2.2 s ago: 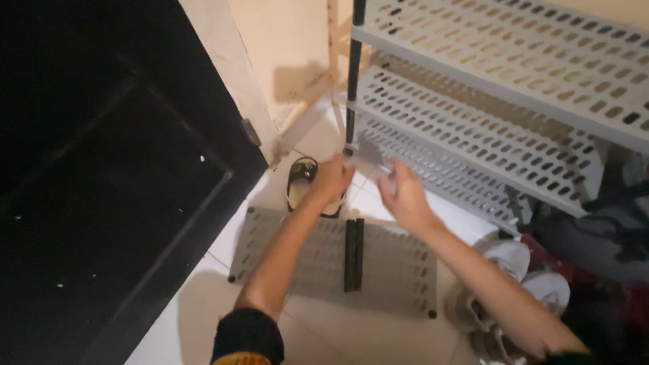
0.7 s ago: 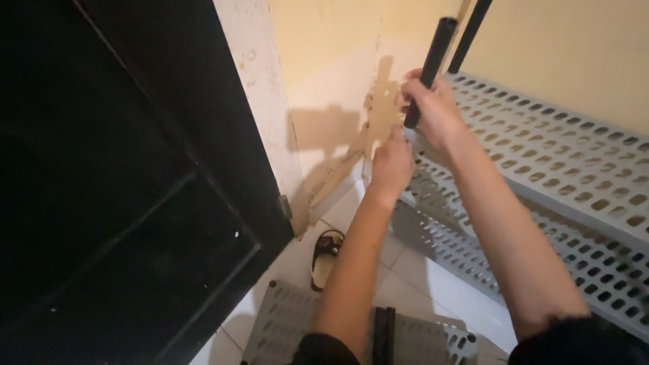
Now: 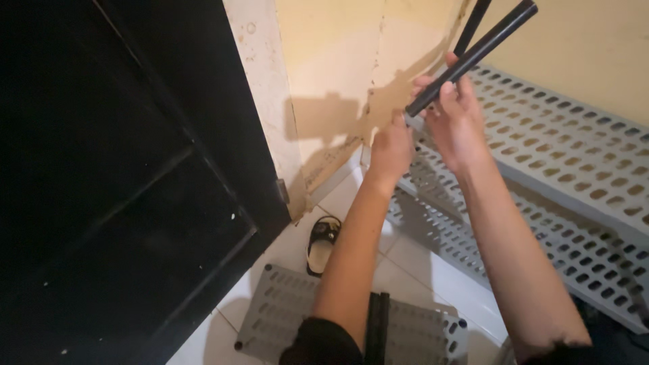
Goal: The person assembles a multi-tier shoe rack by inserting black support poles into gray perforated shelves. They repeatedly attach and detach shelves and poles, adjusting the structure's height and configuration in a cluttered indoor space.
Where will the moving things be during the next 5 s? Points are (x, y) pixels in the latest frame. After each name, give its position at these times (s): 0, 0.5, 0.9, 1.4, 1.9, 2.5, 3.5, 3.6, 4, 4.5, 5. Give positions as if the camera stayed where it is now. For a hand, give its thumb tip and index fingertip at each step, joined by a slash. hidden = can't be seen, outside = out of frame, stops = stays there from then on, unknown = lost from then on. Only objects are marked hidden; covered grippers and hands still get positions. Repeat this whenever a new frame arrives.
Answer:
black support pole: (472, 58) (404, 256) (387, 313) stops
black support pole: (472, 26) (472, 26) (472, 26) (472, 26) (472, 26) outside (422, 191) (409, 220) (403, 226) (410, 257) (411, 261)
pair of black sandals: (322, 245) (322, 245) (322, 245) (322, 245) (322, 245) (322, 245) (322, 245) (322, 245) (344, 212) (336, 202) (337, 212)
left hand: (411, 128)/(402, 114) (374, 206)/(371, 193) (374, 282)/(368, 265) (399, 120)/(379, 98) (441, 104)/(418, 74) (433, 107)/(412, 75) (375, 185)/(388, 157) (364, 216)/(359, 215) (358, 218)/(349, 214) (354, 243)/(341, 224) (356, 287)/(351, 269)
right hand: (446, 83)/(450, 57) (399, 270)/(399, 264) (383, 328)/(383, 321) (433, 200)/(434, 194) (447, 43)/(470, 32) (454, 2)/outside (415, 215)/(427, 208) (405, 242)/(415, 231) (399, 248)/(409, 237) (403, 272)/(414, 266) (404, 277)/(415, 272)

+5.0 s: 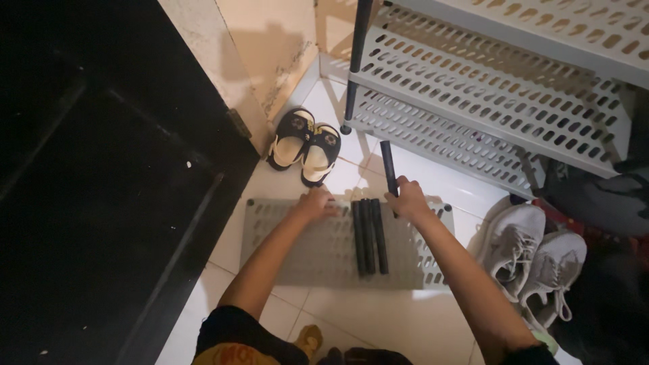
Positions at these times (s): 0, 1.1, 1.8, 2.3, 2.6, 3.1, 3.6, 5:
black support pole: (390, 177) (412, 147) hidden hidden hidden hidden hidden hidden
gray perforated shelf: (347, 243) (349, 214) (343, 216) stops
left hand: (341, 216)/(333, 200) (341, 163)/(341, 157) (636, 176)/(644, 160) outside outside outside (549, 159)/(556, 142) outside
right hand: (387, 195)/(396, 188) (425, 180)/(427, 156) outside outside outside outside outside outside

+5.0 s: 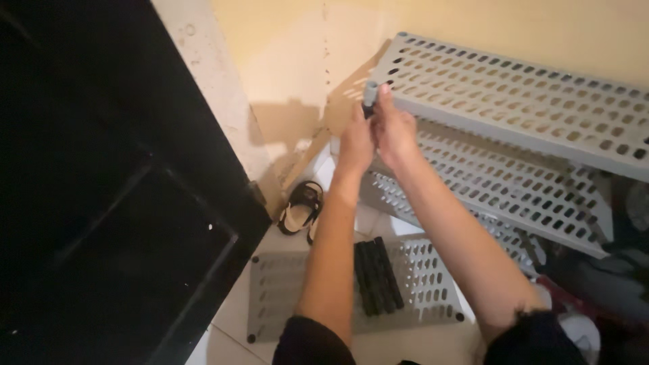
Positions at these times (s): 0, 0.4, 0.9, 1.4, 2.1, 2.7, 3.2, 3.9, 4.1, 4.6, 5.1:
gray perforated shelf: (517, 99) (517, 99) (517, 99) (517, 99) (517, 99) (517, 99) (517, 99) (517, 99) (517, 99) (503, 136) (513, 134)
left hand: (372, 120)/(365, 102) (374, 114)/(366, 101) (376, 124)/(365, 110) (406, 202)/(402, 208) (411, 201)/(411, 202) (446, 227)/(437, 229) outside outside outside outside outside
right hand: (388, 85)/(377, 104) (401, 71)/(382, 77) (539, 214)/(532, 201) (561, 274)/(550, 243) (561, 274)/(546, 249) outside outside outside outside outside outside

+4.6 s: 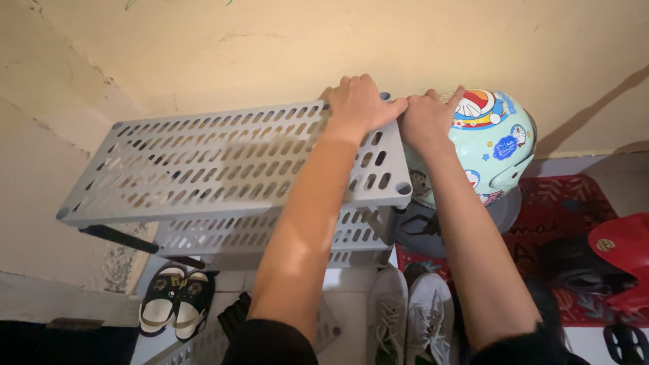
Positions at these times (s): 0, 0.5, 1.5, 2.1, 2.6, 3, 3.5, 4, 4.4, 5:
gray shoe rack with black poles: (274, 225) (274, 225) (274, 225) (274, 225) (267, 233) (270, 234) (271, 251) (284, 255) (257, 280) (252, 273)
gray perforated shelf: (243, 159) (240, 158) (252, 157) (255, 159) (244, 170) (247, 170) (251, 210) (265, 240) (244, 291) (219, 333)
left hand: (405, 102)/(368, 91) (400, 105)/(374, 106) (399, 107)/(367, 95) (244, 131)/(221, 115) (146, 198)/(81, 200) (145, 209)/(77, 208) (143, 239)/(82, 229) (154, 278)/(100, 262) (250, 255)/(233, 220) (419, 319)/(387, 283)
right hand: (409, 111)/(412, 114) (404, 112)/(412, 116) (404, 120)/(410, 124) (409, 113)/(417, 115) (372, 120)/(377, 126) (382, 131)/(389, 145) (395, 181)/(396, 180) (420, 189)/(414, 198) (413, 231)/(397, 230) (421, 234)/(389, 249)

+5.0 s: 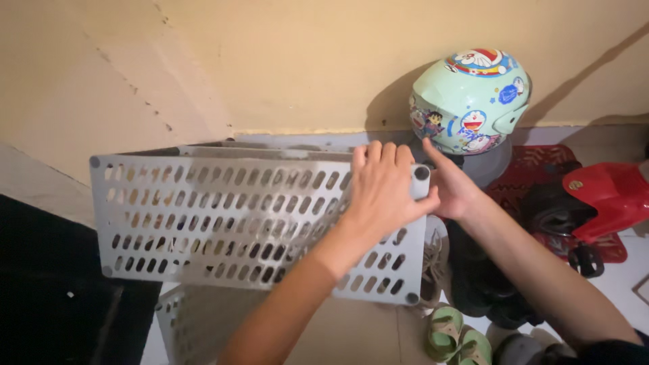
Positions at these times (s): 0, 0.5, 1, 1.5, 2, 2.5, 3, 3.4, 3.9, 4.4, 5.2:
gray shoe rack with black poles: (279, 193) (283, 207) (274, 219) (302, 255) (310, 264) (304, 248) (303, 229) (303, 233) (297, 233) (301, 248) (311, 269)
gray perforated shelf: (259, 225) (264, 277) (257, 290) (280, 319) (291, 331) (293, 328) (295, 306) (295, 310) (293, 312) (294, 325) (297, 351)
black support pole: hidden hidden (411, 204) (436, 240) (436, 246) (430, 251) (428, 244) (426, 249) (423, 240) (427, 270) (434, 290)
left hand: (433, 191)/(405, 164) (440, 256)/(411, 222) (455, 269)/(420, 246) (473, 314)/(438, 284) (474, 316)/(445, 290) (449, 288)/(433, 288) (428, 230)/(434, 236) (431, 224)/(431, 246) (429, 224)/(433, 249) (434, 267)/(431, 283) (444, 359)/(424, 347)
right hand: (429, 145)/(401, 165) (414, 200)/(402, 198) (411, 198)/(407, 214) (420, 229)/(429, 249) (424, 235)/(432, 254) (434, 236)/(418, 247) (459, 266)/(430, 261) (460, 276)/(422, 275) (442, 286)/(430, 286) (430, 270)/(426, 267) (418, 271)/(434, 292)

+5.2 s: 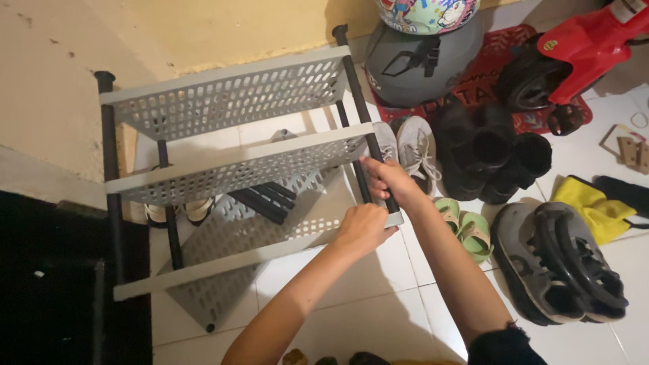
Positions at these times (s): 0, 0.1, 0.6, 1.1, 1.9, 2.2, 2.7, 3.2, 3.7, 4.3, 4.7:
gray perforated shelf: (259, 255) (260, 256) (254, 261) (258, 261) (257, 264) (254, 266) (260, 263) (250, 263) (242, 289) (279, 301) (276, 306)
black support pole: (381, 172) (383, 172) (378, 168) (380, 170) (380, 166) (380, 165) (378, 163) (382, 178) (378, 186) (373, 195) (369, 202)
black support pole: (362, 182) (362, 182) (362, 182) (362, 182) (362, 182) (362, 182) (352, 179) (356, 191) (353, 195) (351, 199) (349, 202)
left hand: (396, 231)/(379, 226) (395, 233)/(376, 229) (390, 230)/(377, 225) (393, 231)/(379, 224) (392, 232)/(376, 228) (389, 230)/(378, 227) (394, 246)/(381, 239) (378, 245)/(363, 234) (360, 237)/(344, 222) (308, 243)/(301, 223) (283, 263)/(285, 239)
right hand: (364, 158)/(381, 175) (364, 160)/(379, 176) (361, 155)/(371, 172) (369, 162)/(383, 181) (367, 155)/(373, 174) (369, 157)/(379, 163) (369, 166)/(381, 170) (386, 189)/(392, 182) (381, 245)/(363, 227) (359, 223)/(350, 207) (340, 235)/(336, 235)

